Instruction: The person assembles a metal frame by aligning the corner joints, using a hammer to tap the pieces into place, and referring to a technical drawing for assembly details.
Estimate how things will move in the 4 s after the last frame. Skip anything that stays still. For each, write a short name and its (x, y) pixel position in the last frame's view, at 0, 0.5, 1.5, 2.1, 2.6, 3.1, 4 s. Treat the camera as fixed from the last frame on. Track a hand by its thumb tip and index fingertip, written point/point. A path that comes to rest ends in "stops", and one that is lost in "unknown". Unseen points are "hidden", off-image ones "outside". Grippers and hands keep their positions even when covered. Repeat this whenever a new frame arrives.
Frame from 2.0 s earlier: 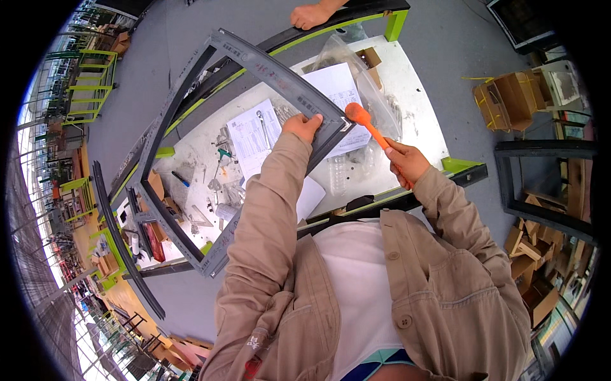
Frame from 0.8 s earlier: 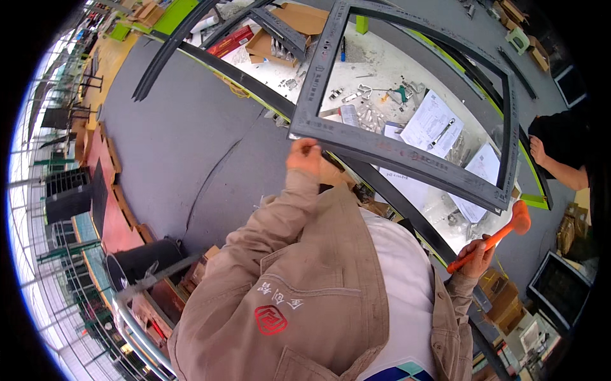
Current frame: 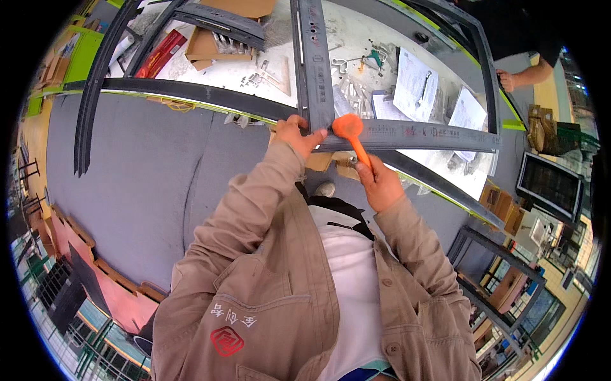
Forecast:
orange mallet: (357, 146) (371, 192) (361, 191) (364, 170) (359, 179) (367, 167) (376, 107)
left hand: (324, 135)/(300, 125) (332, 125)/(340, 101) (337, 132)/(337, 115) (337, 132)/(337, 116) (337, 132)/(336, 116) (330, 132)/(312, 97) (330, 135)/(305, 103)
right hand: (361, 165)/(360, 161) (377, 201)/(378, 183) (368, 192)/(372, 178) (372, 181)/(376, 163) (368, 183)/(372, 167) (380, 177)/(373, 174) (388, 118)/(389, 120)

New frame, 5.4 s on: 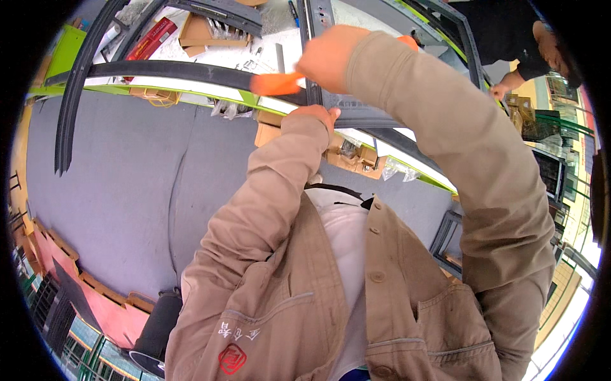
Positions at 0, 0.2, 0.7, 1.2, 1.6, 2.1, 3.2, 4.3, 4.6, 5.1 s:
gray rectangular metal frame: (396, 52) (405, 43) (420, 57) (461, 88) (434, 74) (425, 65) (446, 71) (484, 104) (491, 119) (506, 127)
orange mallet: (310, 74) (326, 66) (405, 87) (460, 191) (511, 175) (511, 166) (517, 189) stops
left hand: (336, 111)/(318, 123) (338, 111)/(319, 123) (335, 111)/(313, 120) (325, 96)/(294, 95) (282, 89)/(256, 102) (279, 90)/(247, 98) (284, 86)/(263, 90) (318, 121)/(286, 111) (356, 153)/(330, 145) (398, 165)/(376, 155)
right hand: (331, 72)/(323, 70) (337, 70)/(326, 67) (403, 124)/(406, 101) (389, 210)/(391, 202) (396, 171)/(397, 168) (402, 146)/(406, 143) (468, 189)/(470, 196) (424, 128)/(428, 122) (437, 131)/(437, 128) (437, 147)/(445, 139)

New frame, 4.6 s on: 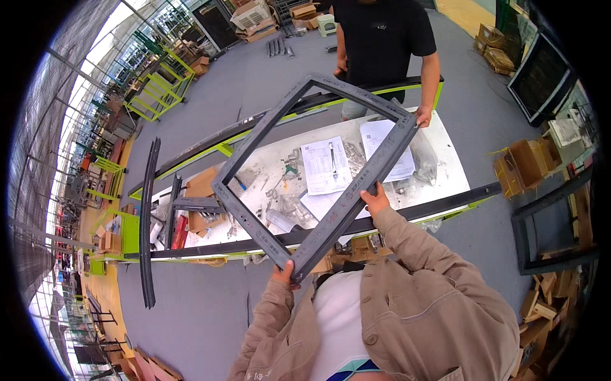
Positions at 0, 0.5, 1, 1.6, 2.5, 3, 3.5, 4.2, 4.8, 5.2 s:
gray rectangular metal frame: (313, 167) (332, 152) (317, 161) (270, 167) (284, 159) (284, 159) (289, 160) (301, 162) stops
left hand: (291, 259)/(286, 259) (327, 249)/(321, 249) (332, 245)/(321, 245) (257, 211)/(242, 197) (265, 266)/(249, 254) (272, 252)/(250, 243) (269, 253)/(251, 244) (305, 252)/(304, 235) (335, 229)/(327, 201) (333, 231)/(324, 202)
right hand: (363, 191)/(377, 182) (373, 203)/(381, 187) (399, 208)/(402, 204) (399, 208)/(402, 207) (436, 213)/(441, 200) (414, 191)/(414, 177) (368, 168)/(371, 152) (428, 197)/(428, 195) stops

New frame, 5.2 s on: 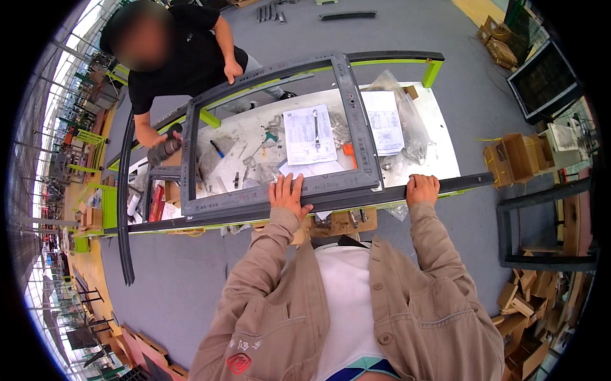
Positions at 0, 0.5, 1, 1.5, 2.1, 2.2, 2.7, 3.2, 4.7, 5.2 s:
gray rectangular metal frame: (279, 131) (279, 131) (279, 131) (279, 131) (279, 131) (279, 131) (279, 131) (273, 137) (275, 143) (281, 142)
left hand: (310, 207)/(300, 176) (311, 207)/(302, 178) (311, 208)/(302, 178) (311, 208)/(303, 177) (311, 207)/(303, 178) (312, 209)/(303, 180) (311, 206)/(303, 177) (304, 207)/(301, 178) (217, 195)/(217, 195) (215, 196)/(216, 197)

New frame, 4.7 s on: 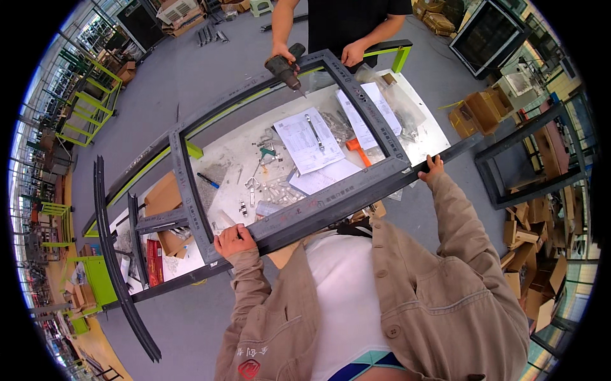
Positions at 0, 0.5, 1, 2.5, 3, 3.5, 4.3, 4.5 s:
gray rectangular metal frame: (284, 154) (288, 153) (289, 150) (305, 139) stops
stapled technical drawing sheets: (370, 114) (370, 114) (370, 114) (356, 150) (355, 161) (358, 161) (361, 169) (362, 167)
left hand: (240, 227)/(239, 228) (238, 230)/(237, 230) (236, 235)/(230, 230) (351, 196)/(333, 191) (355, 205)/(338, 199) (359, 202)/(341, 198) (359, 210)/(345, 206) (361, 210)/(349, 207)
right hand: (417, 175)/(428, 155) (417, 174)/(424, 159) (392, 147)/(394, 145) (425, 172)/(417, 174) (377, 172)/(353, 165) (372, 170)/(350, 167) (391, 130)/(383, 121) (405, 141)/(398, 144)

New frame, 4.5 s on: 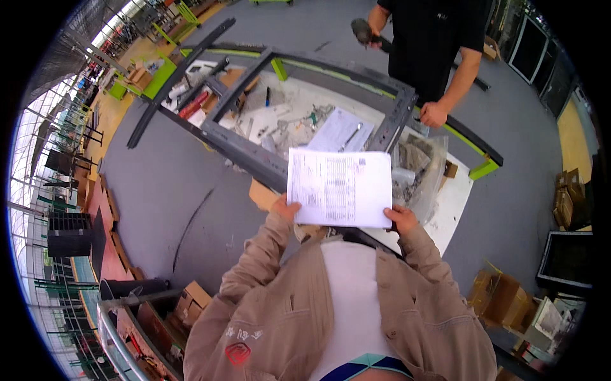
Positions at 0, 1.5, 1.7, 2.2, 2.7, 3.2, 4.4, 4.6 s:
gray rectangular metal frame: (307, 114) (307, 114) (307, 114) (307, 114) (307, 114) (307, 114) (311, 129) (311, 129)
stapled technical drawing sheets: (340, 189) (347, 172) (348, 173) (348, 172) (359, 186) (424, 193) (404, 183) (404, 183)
left hand: (298, 206)/(297, 196) (298, 160)/(297, 154) (303, 158)/(301, 152) (301, 158)/(299, 152) (316, 203)/(313, 195) (329, 213)/(328, 202) (330, 221)/(342, 204) (328, 217)/(339, 203)
right hand: (386, 211)/(383, 209) (368, 235)/(366, 230) (367, 235)/(364, 228) (366, 235)/(363, 229) (413, 199)/(404, 196) (428, 210)/(431, 207) (351, 206)/(356, 201) (343, 206)/(351, 198)

